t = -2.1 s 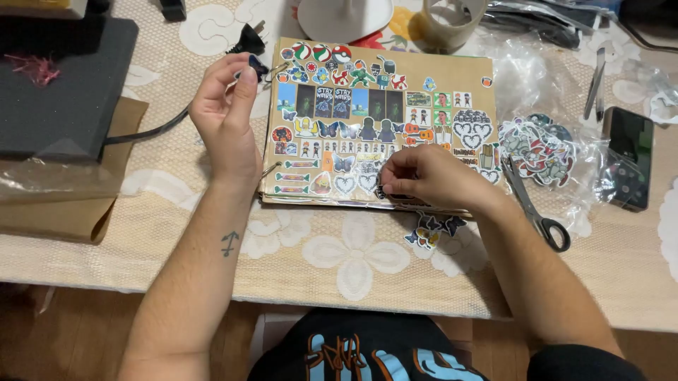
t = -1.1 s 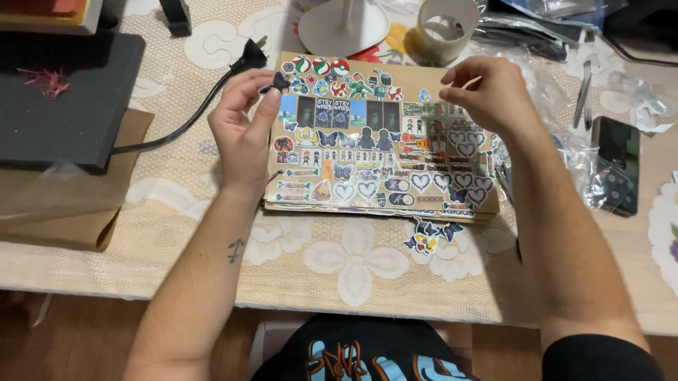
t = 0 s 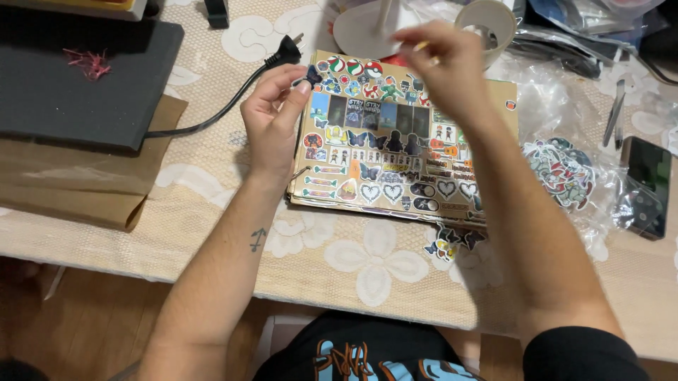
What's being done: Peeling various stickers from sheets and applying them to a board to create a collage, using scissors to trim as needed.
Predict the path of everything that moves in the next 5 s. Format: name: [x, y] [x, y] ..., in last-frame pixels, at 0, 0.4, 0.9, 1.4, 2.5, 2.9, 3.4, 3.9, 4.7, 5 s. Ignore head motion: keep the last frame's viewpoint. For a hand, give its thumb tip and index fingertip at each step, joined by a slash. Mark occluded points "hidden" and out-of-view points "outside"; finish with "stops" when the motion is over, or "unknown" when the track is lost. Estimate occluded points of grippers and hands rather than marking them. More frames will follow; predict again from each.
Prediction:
blue butterfly sticker: [312, 76] [325, 82] [319, 78] [317, 76] [314, 75] [294, 65] [282, 61] [281, 61] [352, 105] [411, 40]
left hand: [305, 86]/[307, 74] [319, 87]/[319, 80] [315, 87]/[313, 77] [311, 87]/[311, 76] [307, 83]/[307, 74] [290, 75]/[288, 66] [279, 69]/[276, 62] [279, 71]/[275, 64] [349, 110]/[353, 106] [335, 97]/[322, 67]
right hand: [400, 50]/[391, 37] [451, 90]/[447, 82] [405, 92]/[404, 80] [404, 96]/[399, 83] [419, 62]/[415, 69] [318, 116]/[313, 104] [311, 120]/[305, 105] [314, 131]/[299, 104] [350, 106]/[355, 105] [418, 37]/[418, 37]

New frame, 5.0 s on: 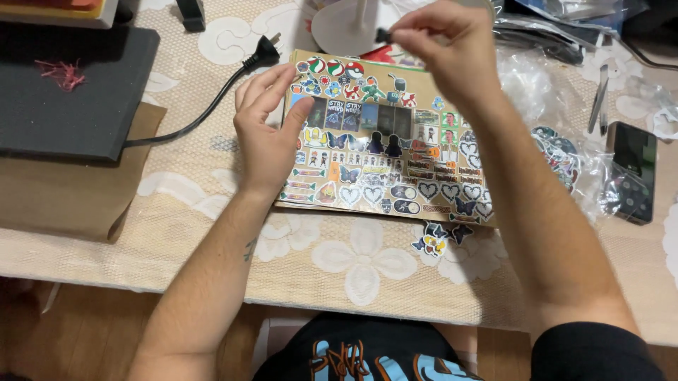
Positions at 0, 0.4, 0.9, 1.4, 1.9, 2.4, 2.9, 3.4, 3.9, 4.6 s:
blue butterfly sticker: [383, 36] [379, 62] [378, 68] [373, 73] stops
yellow cartoon sticker: [433, 246] [433, 246] [433, 246] [433, 246] [433, 246] [433, 246] [433, 246] [433, 246] [435, 226] [438, 196]
left hand: [310, 97]/[295, 67] [333, 126]/[311, 94] [333, 129]/[312, 102] [332, 129]/[312, 103] [316, 106]/[293, 55] [264, 102]/[327, 71] [306, 130]/[356, 92] [434, 255]/[426, 243] [455, 273]/[462, 258] [427, 200]/[429, 181]
right hand: [392, 32]/[391, 32] [384, 61]/[383, 58] [373, 68]/[373, 72] [371, 75]/[384, 65] [376, 69]/[382, 53] [359, 147]/[358, 143] [379, 151]/[381, 155] [504, 159]/[496, 155] [491, 185]/[491, 177] [450, 261]/[450, 230]

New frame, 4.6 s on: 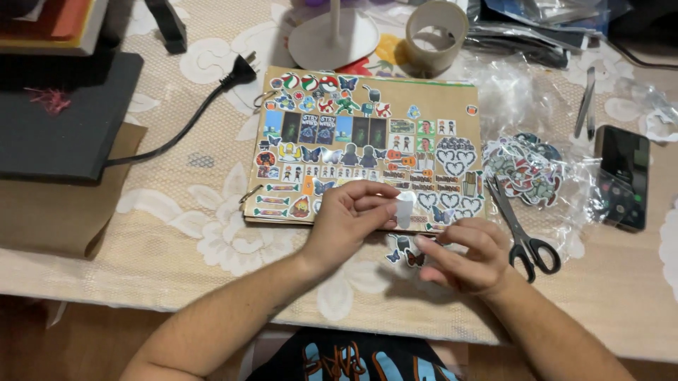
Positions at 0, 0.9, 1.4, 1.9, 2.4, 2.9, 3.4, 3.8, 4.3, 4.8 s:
yellow cartoon sticker: [404, 208] [406, 252] [407, 258] [405, 247] [385, 126] [364, 89] [354, 75] [344, 75] [344, 79] [365, 92]
small black character sticker: [374, 95] [374, 95] [374, 95] [374, 95] [374, 95] [374, 96] [375, 96] [375, 96] [377, 96] [388, 91]
left hand: [394, 213]/[397, 193] [401, 248]/[415, 214] [404, 256]/[417, 220] [401, 245]/[408, 206] [369, 194]/[376, 173] [361, 157]/[348, 109] [357, 85]/[354, 90] [348, 87]/[345, 84] [345, 89]/[345, 87] [362, 107]/[362, 91]
right hand: [420, 275]/[421, 243] [405, 273]/[409, 262] [411, 284]/[411, 264] [410, 263]/[404, 266] [394, 116]/[397, 110] [364, 89]/[364, 84] [356, 76]/[358, 66] [374, 108]/[378, 93] [381, 91]/[383, 88] [391, 87]/[394, 90]

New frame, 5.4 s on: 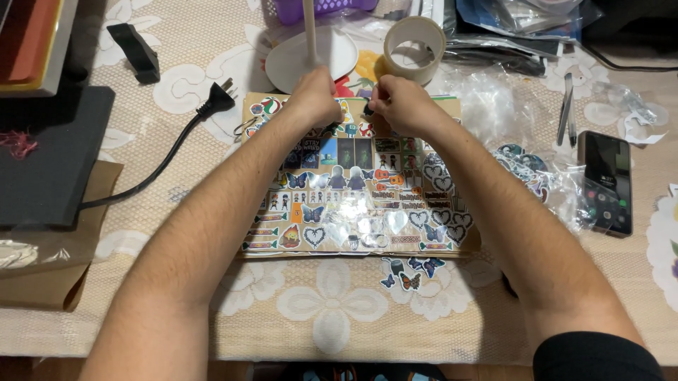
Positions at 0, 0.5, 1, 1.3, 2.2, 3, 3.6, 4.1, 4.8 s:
small black character sticker: [369, 109] [368, 109] [366, 109] [383, 103] [363, 269] [351, 311] [490, 96] [301, 258] [470, 137]
left hand: [343, 121]/[334, 95] [329, 95]/[322, 93] [316, 134]/[350, 126] [271, 91]/[295, 56] [348, 268]/[355, 257] [337, 301]/[338, 291] [220, 146]/[218, 146] [293, 244]/[306, 238] [308, 229]/[302, 227]
right hand: [371, 99]/[376, 107] [371, 100]/[376, 108] [366, 103]/[368, 102] [385, 97]/[389, 99] [369, 290]/[381, 286] [383, 317]/[371, 307] [489, 106]/[501, 110] [316, 272]/[312, 263] [478, 136]/[477, 134]

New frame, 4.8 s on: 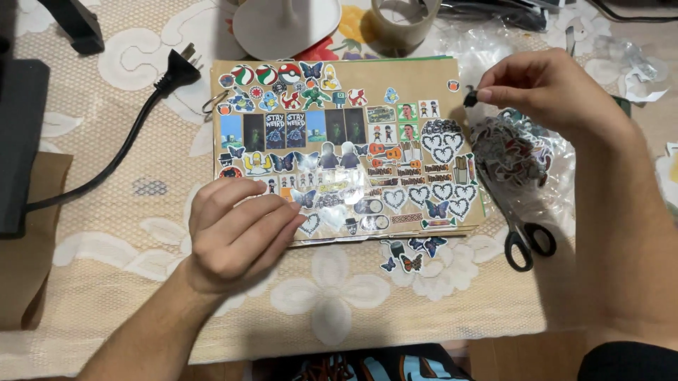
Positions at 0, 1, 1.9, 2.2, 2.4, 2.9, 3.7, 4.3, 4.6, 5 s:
small black character sticker: [471, 98] [284, 192] [276, 171] [229, 131] [214, 124] [230, 131] [297, 133] [312, 138] hidden hidden
left hand: [301, 214]/[294, 213] [199, 122]/[201, 117] [279, 179]/[272, 171] [240, 139]/[230, 133] [222, 125]/[213, 122] [227, 134]/[224, 132] [281, 178]/[278, 136] [306, 208]/[299, 166] [306, 208]/[299, 166] [310, 212]/[302, 166]
right hand: [480, 97]/[478, 95] [289, 191]/[289, 187] [289, 177]/[290, 169] [350, 134]/[351, 120] [400, 159]/[401, 126] [352, 171]/[321, 147] [310, 124]/[310, 126] [318, 135]/[318, 136] [319, 142]/[318, 128] [333, 93]/[347, 85]

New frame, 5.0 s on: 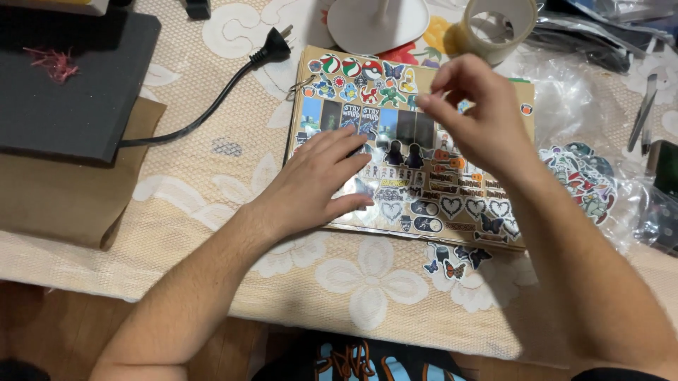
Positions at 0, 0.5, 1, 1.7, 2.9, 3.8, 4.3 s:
left hand: [370, 203]/[369, 160] [395, 187]/[382, 147] [402, 171]/[403, 119] [431, 256]/[455, 199] [413, 237]/[423, 222] [410, 240]/[417, 226] [406, 234]/[413, 221]
right hand: [418, 97]/[434, 92] [549, 205]/[556, 199] [554, 243]/[556, 236] [481, 282]/[486, 261] outside outside outside

